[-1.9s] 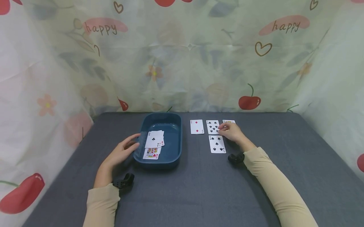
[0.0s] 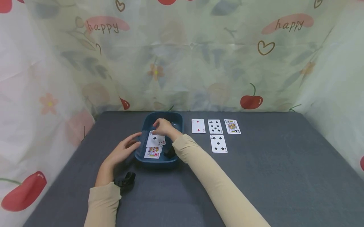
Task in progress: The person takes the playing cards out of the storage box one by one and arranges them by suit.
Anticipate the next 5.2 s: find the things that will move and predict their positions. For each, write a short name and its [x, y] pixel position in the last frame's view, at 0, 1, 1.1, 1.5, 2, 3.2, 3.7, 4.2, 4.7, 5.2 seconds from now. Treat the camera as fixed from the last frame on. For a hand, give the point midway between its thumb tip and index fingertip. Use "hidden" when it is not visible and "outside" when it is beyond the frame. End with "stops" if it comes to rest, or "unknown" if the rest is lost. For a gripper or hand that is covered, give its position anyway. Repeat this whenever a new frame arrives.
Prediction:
ace of clubs card: [155, 138] [154, 139] [154, 139] [154, 141] [153, 138] [187, 122] [215, 125] [232, 133] [237, 141] [238, 143]
right hand: [154, 129] [157, 136] [157, 136] [157, 137] [157, 129] [188, 116] [216, 119] [232, 127] [237, 134] [237, 136]

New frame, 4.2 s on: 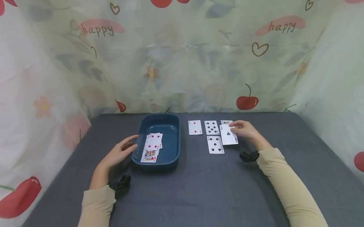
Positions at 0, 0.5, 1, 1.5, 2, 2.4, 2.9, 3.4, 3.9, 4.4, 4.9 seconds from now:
ace of clubs card: [229, 134] [233, 141] stops
right hand: [229, 128] [233, 135] [233, 137] [232, 134] [209, 130] [183, 128] [158, 126] [153, 132] [157, 136] [157, 138] [156, 126]

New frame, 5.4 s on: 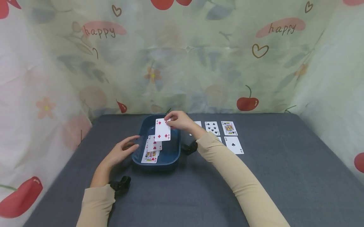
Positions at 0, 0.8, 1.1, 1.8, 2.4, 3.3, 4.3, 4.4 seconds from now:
four of diamonds card: [163, 129] [189, 129] [195, 135] [199, 144] stops
right hand: [166, 122] [191, 121] [197, 127] [200, 136] [200, 137] [198, 134] [162, 126] [159, 126]

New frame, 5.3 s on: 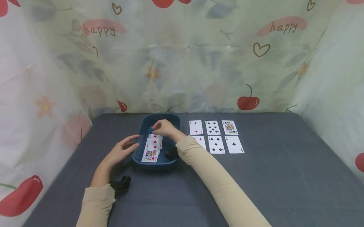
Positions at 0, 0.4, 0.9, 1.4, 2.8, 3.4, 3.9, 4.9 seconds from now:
three of hearts card: [155, 142] [155, 142] [155, 142] [153, 143] [181, 122] [200, 123] [222, 123] [246, 125]
right hand: [154, 131] [155, 136] [155, 138] [154, 136] [179, 117] [198, 119] [222, 120] [246, 123]

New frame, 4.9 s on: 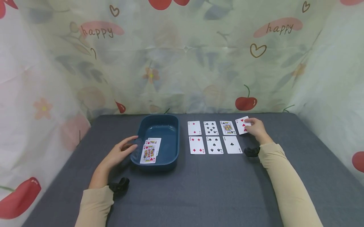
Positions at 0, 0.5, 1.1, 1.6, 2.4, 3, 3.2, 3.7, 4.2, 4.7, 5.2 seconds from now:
right hand: [244, 123] [244, 124] [246, 124] [227, 119] [172, 122] [153, 126] [151, 128] [149, 136] [151, 143] [151, 147] [149, 144]

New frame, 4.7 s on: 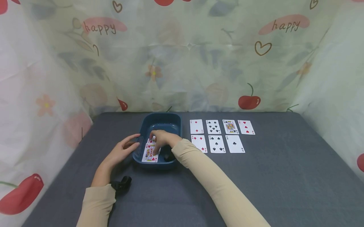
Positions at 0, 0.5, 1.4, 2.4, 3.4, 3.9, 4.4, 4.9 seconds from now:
king of hearts card: [151, 152] [149, 152] [159, 137] [197, 130] [250, 137] [255, 143] stops
right hand: [153, 145] [151, 142] [159, 128] [197, 121] [246, 129] [250, 136] [250, 137] [239, 131]

